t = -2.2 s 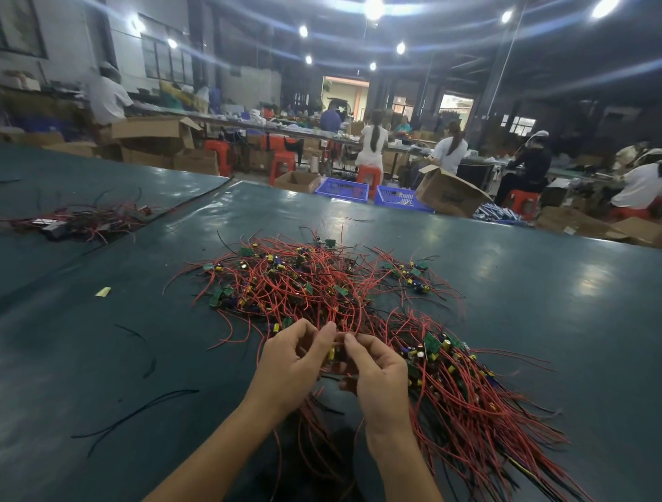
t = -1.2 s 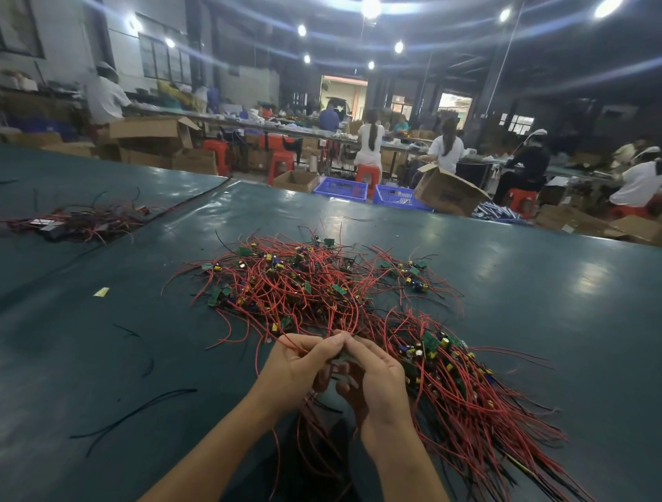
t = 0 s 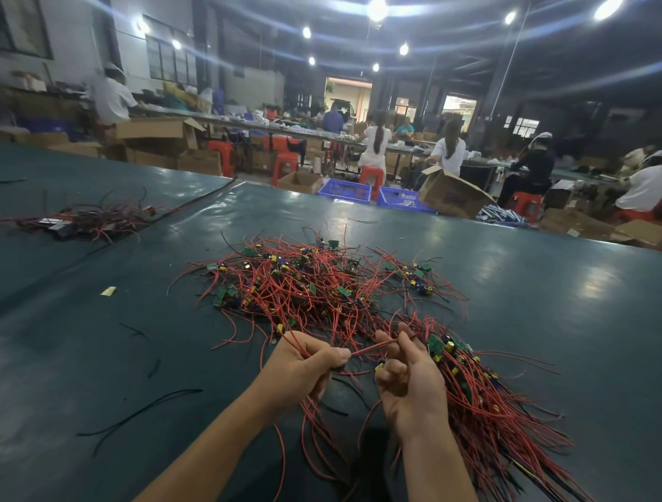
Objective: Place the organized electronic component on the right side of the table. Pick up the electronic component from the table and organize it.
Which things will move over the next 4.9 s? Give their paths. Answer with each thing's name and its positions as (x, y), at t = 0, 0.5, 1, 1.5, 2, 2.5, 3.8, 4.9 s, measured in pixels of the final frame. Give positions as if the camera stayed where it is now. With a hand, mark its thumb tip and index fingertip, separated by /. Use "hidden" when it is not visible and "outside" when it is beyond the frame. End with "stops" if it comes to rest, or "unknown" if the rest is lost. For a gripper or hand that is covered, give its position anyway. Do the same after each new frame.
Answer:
small circuit board with red and black wires: (337, 362) (331, 336) (315, 322) (335, 329) (333, 325) (336, 336) (333, 344) (432, 325)
left hand: (348, 347)/(328, 386) (347, 335)/(348, 351) (316, 301)/(324, 338) (329, 318)/(342, 357) (331, 330)/(340, 336) (338, 329)/(343, 344) (349, 325)/(333, 378) (342, 334)/(348, 356)
right hand: (396, 334)/(394, 326) (410, 330)/(412, 327) (404, 320)/(380, 321) (349, 336)/(340, 335) (350, 333)/(341, 337) (349, 329)/(339, 337) (401, 315)/(378, 317) (432, 334)/(427, 327)

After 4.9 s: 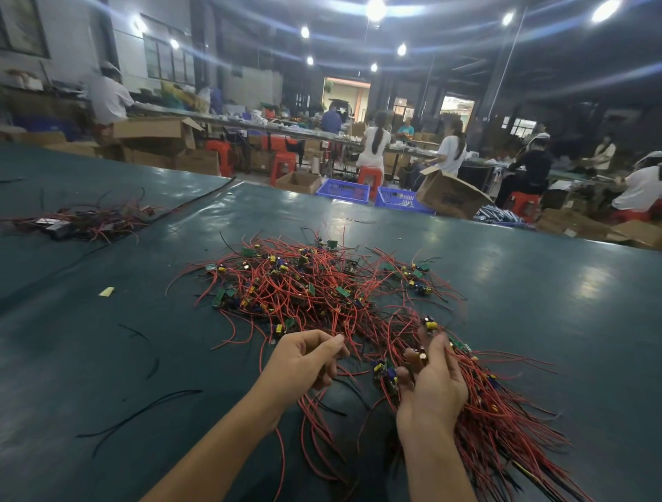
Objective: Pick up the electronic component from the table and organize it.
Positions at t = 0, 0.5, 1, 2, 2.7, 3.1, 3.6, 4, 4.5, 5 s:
small circuit board with red and black wires: (279, 328) (279, 328) (279, 328) (311, 322) (371, 345) (351, 339) (336, 343) (316, 350) (309, 347) (318, 357)
left hand: (341, 334)/(347, 356) (307, 349)/(299, 317) (287, 342)/(287, 325) (319, 328)/(310, 324) (332, 353)/(337, 347) (357, 350)/(354, 377) (332, 324)/(345, 353) (336, 331)/(340, 360) (333, 342)/(328, 366) (346, 356)/(336, 381)
right hand: (430, 334)/(426, 327) (408, 329)/(416, 320) (406, 329)/(411, 318) (393, 325)/(385, 316) (379, 332)/(372, 337) (359, 328)/(351, 331) (346, 331)/(338, 343) (339, 340)/(328, 342) (358, 338)/(351, 335) (388, 334)/(390, 318)

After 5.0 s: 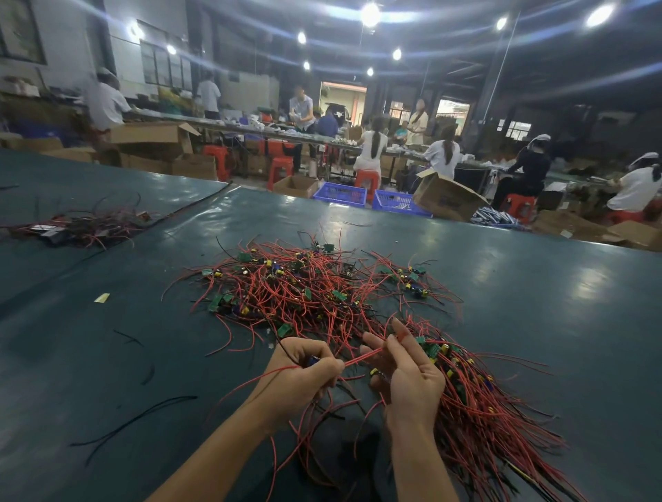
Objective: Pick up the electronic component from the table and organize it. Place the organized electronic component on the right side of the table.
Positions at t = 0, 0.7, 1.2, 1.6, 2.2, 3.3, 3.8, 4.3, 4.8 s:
small circuit board with red and black wires: (312, 361) (309, 359) (315, 362) (315, 329) (322, 338) (297, 343) (299, 342) (304, 351) (314, 358)
left hand: (342, 359)/(332, 384) (336, 354)/(335, 373) (348, 360)/(338, 384) (335, 336)/(339, 338) (323, 319)/(321, 361) (332, 333)/(327, 361) (332, 327)/(332, 354) (336, 337)/(332, 363) (348, 351)/(342, 381)
right hand: (384, 337)/(386, 321) (334, 348)/(325, 340) (388, 332)/(371, 327) (399, 327)/(381, 321) (346, 330)/(314, 355) (366, 332)/(347, 345) (348, 338)/(335, 350) (347, 340)/(338, 347) (386, 340)/(381, 338)

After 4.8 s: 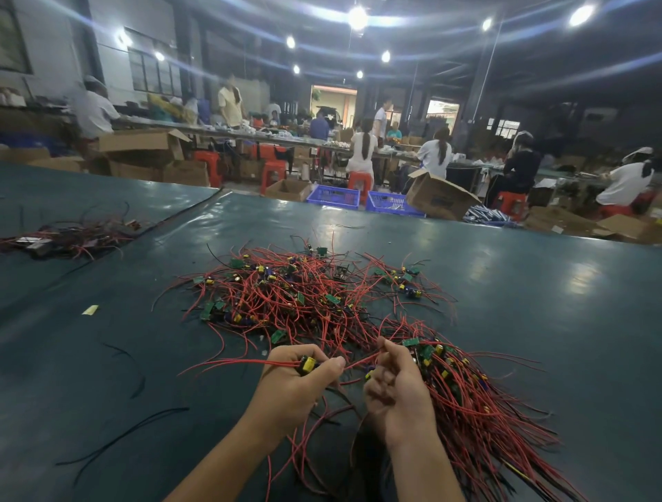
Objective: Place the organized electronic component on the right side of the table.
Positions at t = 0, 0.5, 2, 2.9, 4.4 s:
small circuit board with red and black wires: (306, 364) (294, 354) (322, 342) (433, 352) hidden
left hand: (340, 357)/(334, 388) (331, 344)/(329, 370) (315, 326)/(339, 330) (318, 381)/(313, 346) (299, 322)/(324, 355)
right hand: (379, 343)/(373, 342) (329, 346)/(314, 345) (332, 335)/(314, 354) (417, 344)/(445, 327) (319, 363)/(318, 340)

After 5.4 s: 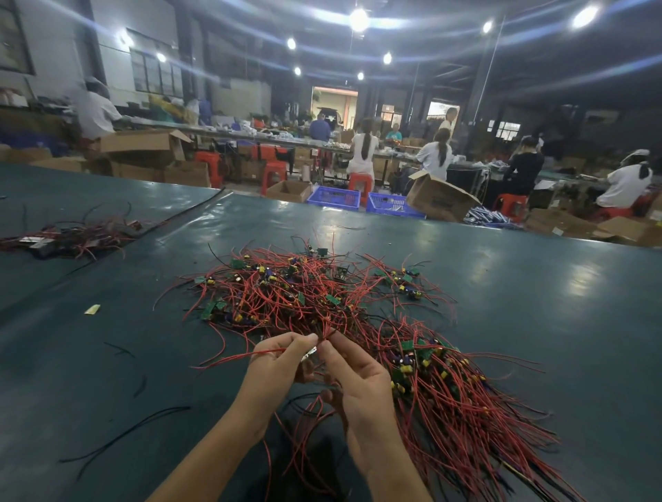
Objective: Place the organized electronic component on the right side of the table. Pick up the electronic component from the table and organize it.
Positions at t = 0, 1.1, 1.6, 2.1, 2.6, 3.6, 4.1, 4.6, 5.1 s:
small circuit board with red and black wires: (309, 352) (308, 362) (306, 355) (304, 358) (318, 367) (298, 350) (328, 373) (318, 349) (296, 346)
left hand: (316, 334)/(323, 354) (332, 355)/(324, 379) (333, 347)/(327, 371) (328, 354)/(325, 373) (351, 367)/(342, 386) (301, 313)/(302, 382) (338, 318)/(341, 375) (350, 339)/(345, 362) (322, 323)/(332, 350)
right hand: (319, 349)/(320, 335) (348, 343)/(337, 339) (371, 331)/(357, 338) (329, 350)/(324, 351) (396, 337)/(387, 337) (313, 359)/(307, 348) (322, 348)/(306, 354) (339, 337)/(318, 343) (321, 346)/(307, 338)

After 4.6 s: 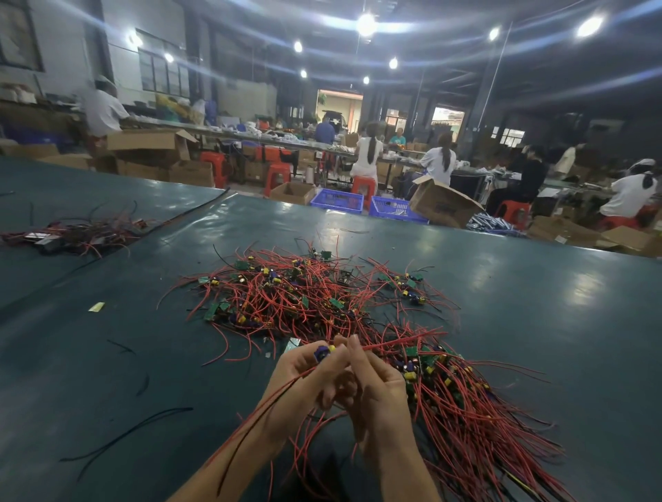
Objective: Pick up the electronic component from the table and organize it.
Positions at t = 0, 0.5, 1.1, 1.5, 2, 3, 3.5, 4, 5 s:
small circuit board with red and black wires: (324, 353) (301, 349) (305, 365) (297, 358) (311, 370) (397, 341) hidden hidden hidden
green circuit board with red wires: (293, 345) (293, 345) (293, 345) (293, 345) (293, 345) (293, 345) (293, 345) (301, 351) (332, 356)
left hand: (356, 344)/(351, 367) (328, 327)/(337, 354) (333, 356)/(324, 387) (326, 344)/(323, 375) (344, 359)/(337, 398) (355, 371)/(340, 395) (314, 376)/(303, 346) (318, 369)/(311, 343) (342, 361)/(345, 333)
right hand: (345, 341)/(324, 347) (327, 350)/(312, 342) (381, 342)/(363, 336) (328, 349)/(312, 356) (396, 336)/(382, 338) (403, 330)/(374, 354) (387, 340)/(373, 341) (383, 342)/(368, 342) (346, 348)/(336, 352)

